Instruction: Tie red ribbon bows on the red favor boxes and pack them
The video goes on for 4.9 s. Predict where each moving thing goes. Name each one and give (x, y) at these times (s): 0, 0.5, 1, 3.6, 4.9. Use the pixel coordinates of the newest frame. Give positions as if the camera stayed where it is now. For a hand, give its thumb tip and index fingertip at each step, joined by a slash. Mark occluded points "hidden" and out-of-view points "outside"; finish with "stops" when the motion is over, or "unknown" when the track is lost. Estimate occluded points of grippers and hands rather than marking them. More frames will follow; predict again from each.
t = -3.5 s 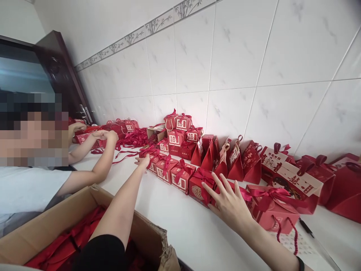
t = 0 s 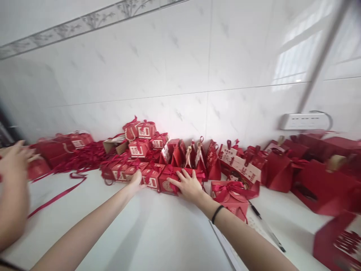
red gift box with couple picture and gold handle: (341, 245) (341, 245) (341, 245) (341, 245) (254, 240)
right hand: (177, 193)/(167, 178) (176, 194)/(168, 177) outside unknown

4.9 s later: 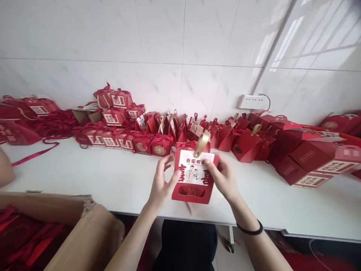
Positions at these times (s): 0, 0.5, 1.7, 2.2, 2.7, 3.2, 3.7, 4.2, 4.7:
red gift box with couple picture and gold handle: (194, 175) (156, 188) stops
left hand: (177, 171)/(174, 158) (156, 167)/(153, 166) (158, 165)/(161, 157) (157, 171)/(161, 159) (158, 172)/(161, 162) (157, 171)/(161, 168) (158, 171)/(163, 166) (159, 170)/(162, 168) (159, 170)/(159, 168)
right hand: (206, 160)/(205, 163) (165, 167)/(165, 165) (165, 173)/(163, 170) (166, 171)/(161, 171) (165, 169)/(162, 172) stops

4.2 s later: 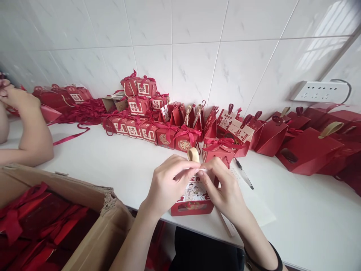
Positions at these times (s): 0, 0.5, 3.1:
red gift box with couple picture and gold handle: (192, 196) (192, 194) (223, 220)
left hand: (195, 169)/(200, 168) (195, 170)/(195, 167) (189, 210)/(216, 216)
right hand: (201, 172)/(197, 175) (201, 172)/(198, 176) (228, 152)/(219, 166)

